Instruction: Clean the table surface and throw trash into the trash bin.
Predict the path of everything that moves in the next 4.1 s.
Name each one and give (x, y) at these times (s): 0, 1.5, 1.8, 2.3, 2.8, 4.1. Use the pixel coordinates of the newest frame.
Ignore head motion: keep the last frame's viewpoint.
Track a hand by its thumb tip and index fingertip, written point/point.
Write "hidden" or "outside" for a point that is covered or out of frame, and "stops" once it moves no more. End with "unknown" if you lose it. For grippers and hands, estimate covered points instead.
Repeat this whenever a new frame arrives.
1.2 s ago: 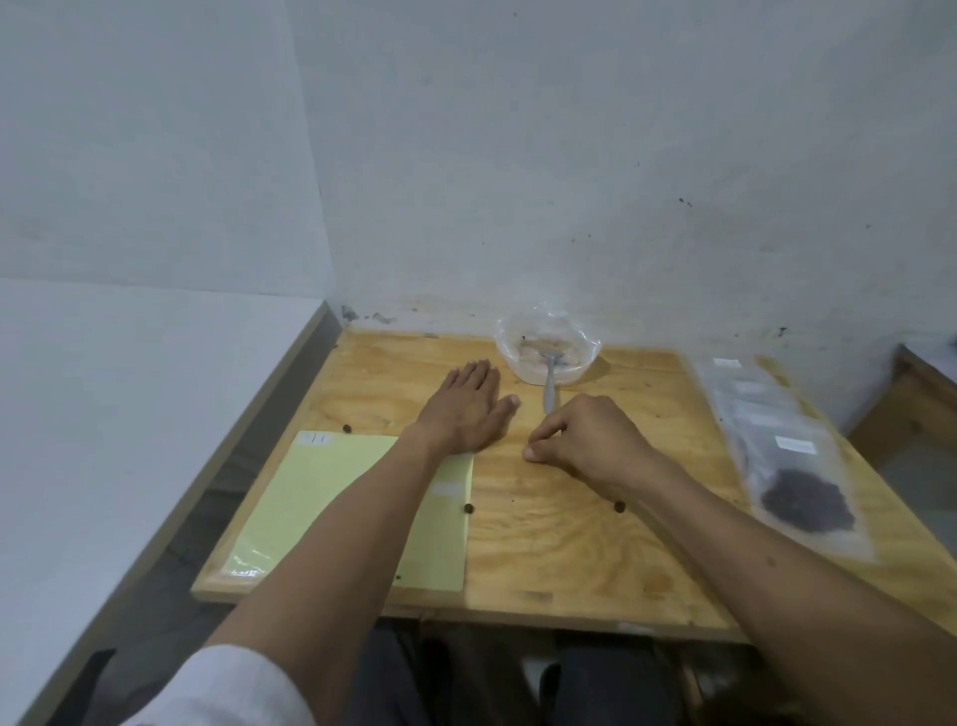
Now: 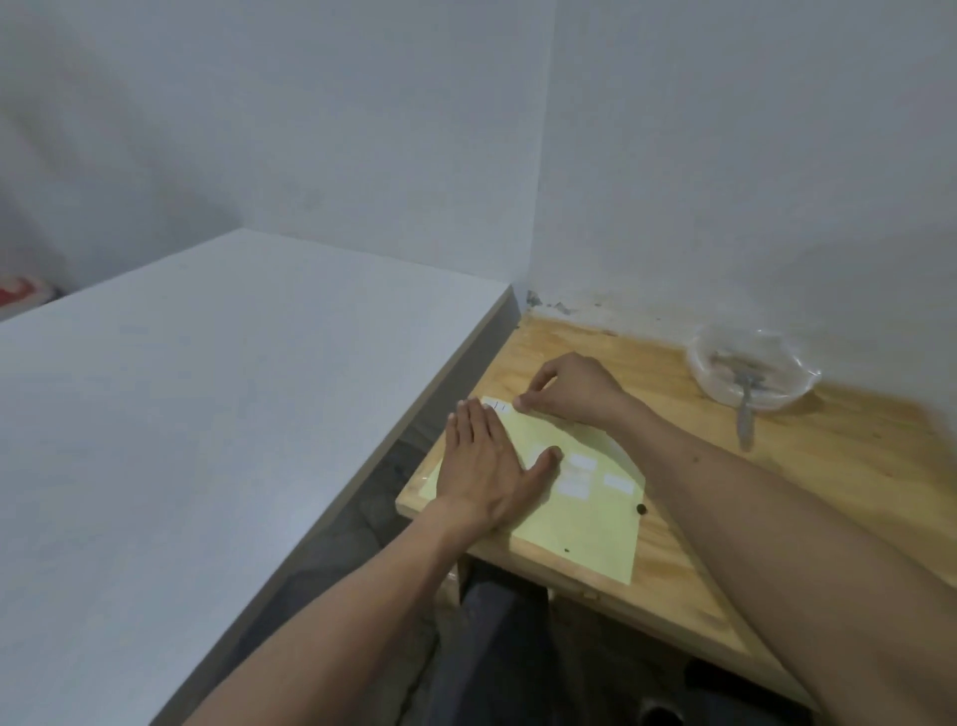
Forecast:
small dark bean: (641, 509) (864, 482) hidden hidden hidden hidden
left hand: (552, 448)/(481, 400) (695, 457)/(661, 409) (760, 493)/(702, 434) (753, 491)/(704, 444) outside outside
right hand: (514, 404)/(530, 401) (830, 443)/(835, 462) (815, 572)/(835, 564) (864, 538)/(894, 559) outside outside

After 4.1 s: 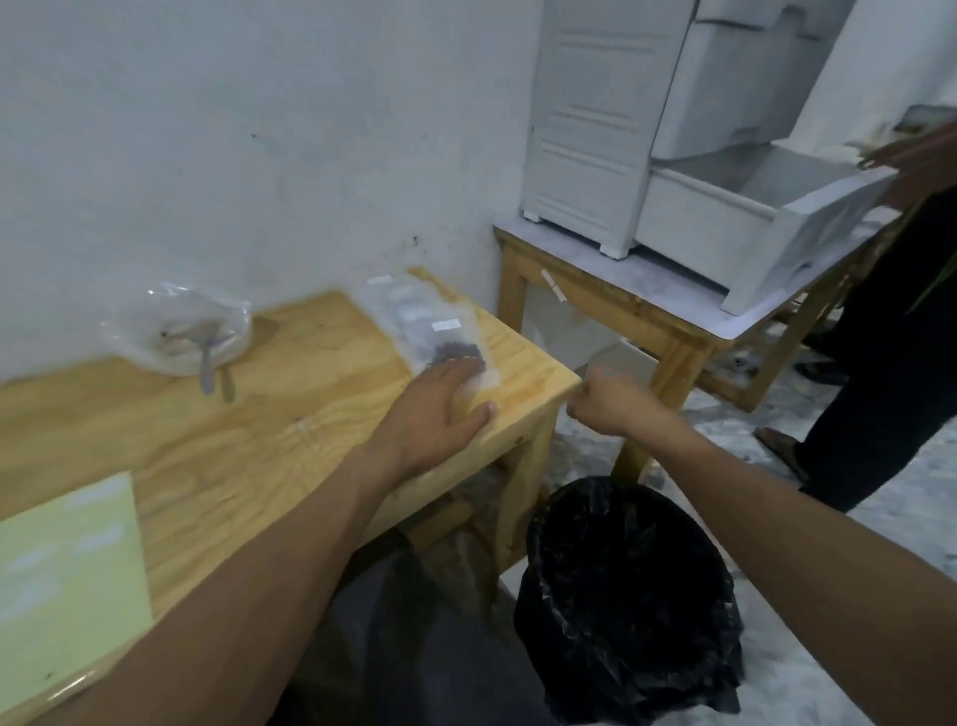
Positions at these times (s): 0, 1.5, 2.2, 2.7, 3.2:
clear plastic bowl: (182, 328) (192, 330) (246, 308) (450, 278) (632, 401)
metal spoon: (206, 361) (289, 337) (343, 369) stops
left hand: (491, 402)/(478, 360) (112, 333)/(99, 313) (168, 320)/(158, 297) (403, 284)/(365, 272) (536, 406)/(540, 369)
right hand: (570, 404)/(587, 417) (287, 344)/(300, 351) (305, 349)/(314, 267) (476, 320)/(483, 239) (641, 454)/(671, 390)

